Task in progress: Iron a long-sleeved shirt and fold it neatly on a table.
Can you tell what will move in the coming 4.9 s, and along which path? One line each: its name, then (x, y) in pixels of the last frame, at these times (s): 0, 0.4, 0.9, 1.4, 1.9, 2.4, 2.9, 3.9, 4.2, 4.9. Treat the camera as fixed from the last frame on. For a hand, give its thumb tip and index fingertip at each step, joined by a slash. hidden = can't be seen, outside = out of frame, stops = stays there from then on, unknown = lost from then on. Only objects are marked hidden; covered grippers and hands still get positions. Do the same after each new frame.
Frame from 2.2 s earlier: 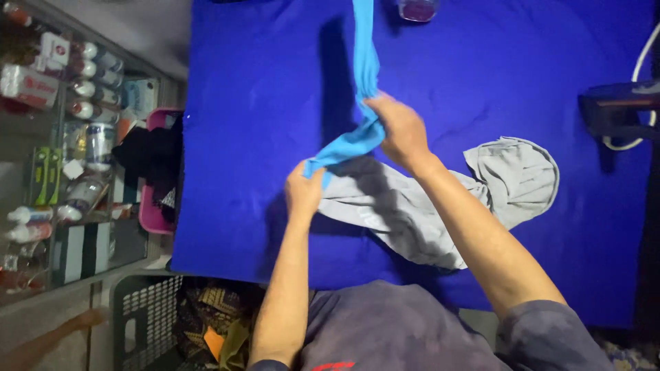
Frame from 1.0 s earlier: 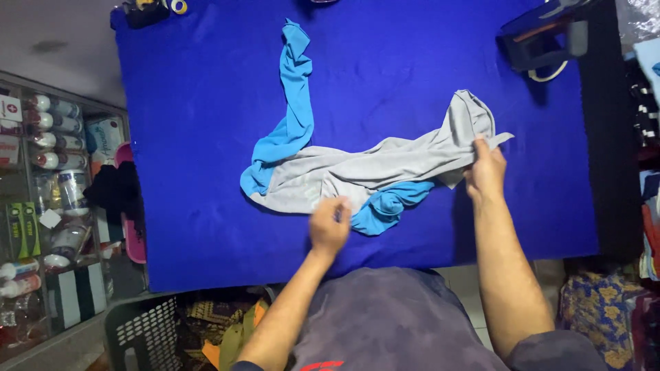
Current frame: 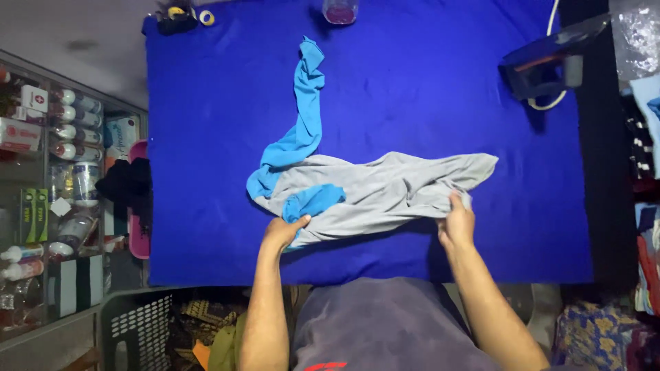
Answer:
grey shirt with blue long sleeves: (366, 194) (363, 193) (357, 50) (371, 98) (368, 126) (380, 132) (367, 123) (369, 113) (365, 116) (348, 119)
left hand: (308, 217)/(290, 216) (299, 197)/(313, 196) (259, 62)/(267, 56) (286, 143)/(280, 135) (292, 187)/(280, 177) (338, 238)/(340, 226) (275, 173)/(269, 166) (292, 146)/(285, 145) (261, 161)/(265, 165) (248, 189)/(229, 180)
right hand: (445, 193)/(439, 188) (428, 177)/(410, 176) (477, 23)/(460, 12) (468, 122)/(467, 112) (507, 180)/(509, 174) (345, 206)/(359, 179) (330, 198)/(333, 195) (284, 110)/(290, 107) (272, 98)/(267, 95) (288, 213)/(282, 207)

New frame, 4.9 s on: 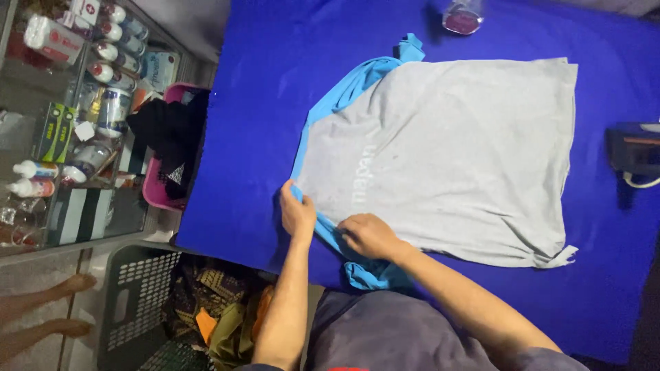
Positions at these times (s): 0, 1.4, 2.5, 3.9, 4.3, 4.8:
grey shirt with blue long sleeves: (438, 160) (427, 142) (424, 143) (419, 134) (419, 140) (433, 146)
left hand: (305, 196)/(288, 181) (350, 21)/(340, 8) (323, 3)/(314, 2) (407, 111)/(397, 78) (400, 159)/(395, 125) (425, 249)/(426, 244)
right hand: (347, 239)/(342, 231) (553, 65)/(570, 60) (548, 67)/(565, 61) (554, 66)/(577, 51) (558, 149)/(570, 139) (542, 212)/(555, 216)

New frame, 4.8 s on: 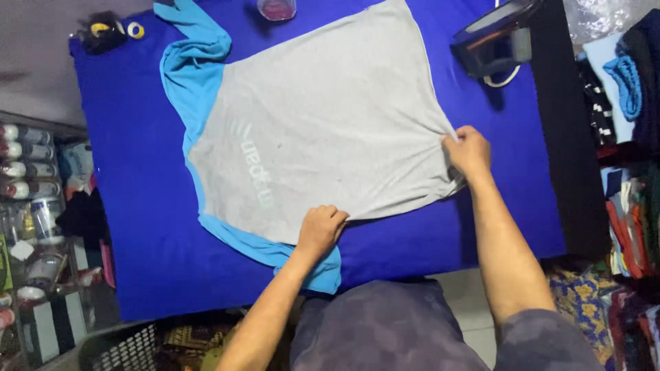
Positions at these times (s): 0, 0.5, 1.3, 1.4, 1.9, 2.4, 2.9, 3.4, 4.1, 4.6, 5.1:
grey shirt with blue long sleeves: (315, 129) (326, 141) (323, 145) (316, 145) (309, 139) (311, 134) (308, 132) (310, 126) (312, 110) (310, 108) (313, 104)
left hand: (347, 223)/(346, 218) (348, 238)/(350, 223) (360, 229)/(358, 225) (357, 225)/(355, 219) (329, 196)/(327, 188) (328, 173)/(306, 150) (328, 172)/(303, 150) (345, 140)/(331, 118) outside (381, 0)/outside outside
right hand: (442, 138)/(457, 135) (466, 187)/(481, 172) (449, 140)/(452, 134) (445, 123)/(447, 115) (425, 116)/(428, 114) (427, 94)/(434, 90) (435, 80)/(445, 77) (406, 66)/(406, 60) (414, 52)/(417, 48) (405, 63)/(411, 57) (412, 68)/(418, 66)

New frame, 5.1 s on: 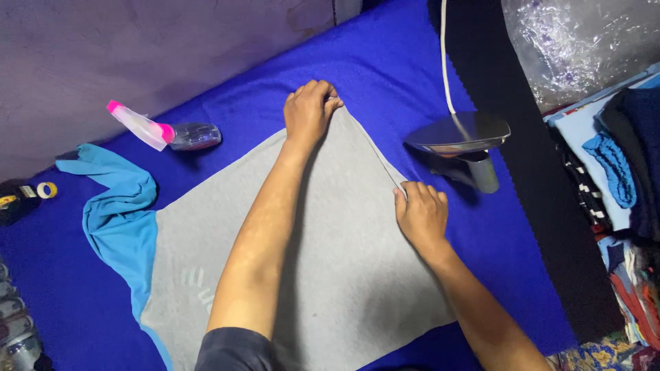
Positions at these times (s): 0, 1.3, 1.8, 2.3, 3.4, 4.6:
grey shirt with blue long sleeves: (291, 258) (291, 249) (301, 249) (305, 281) (315, 313) (324, 266)
left hand: (345, 102)/(331, 96) (323, 122)/(317, 116) (370, 221)/(358, 196) (382, 309)/(370, 282) outside (188, 307)/(178, 310)
right hand: (395, 192)/(401, 188) (389, 216)/(394, 195) (380, 239)/(387, 210) (404, 300)/(405, 276) outside/(371, 356) (321, 321)/(321, 296)

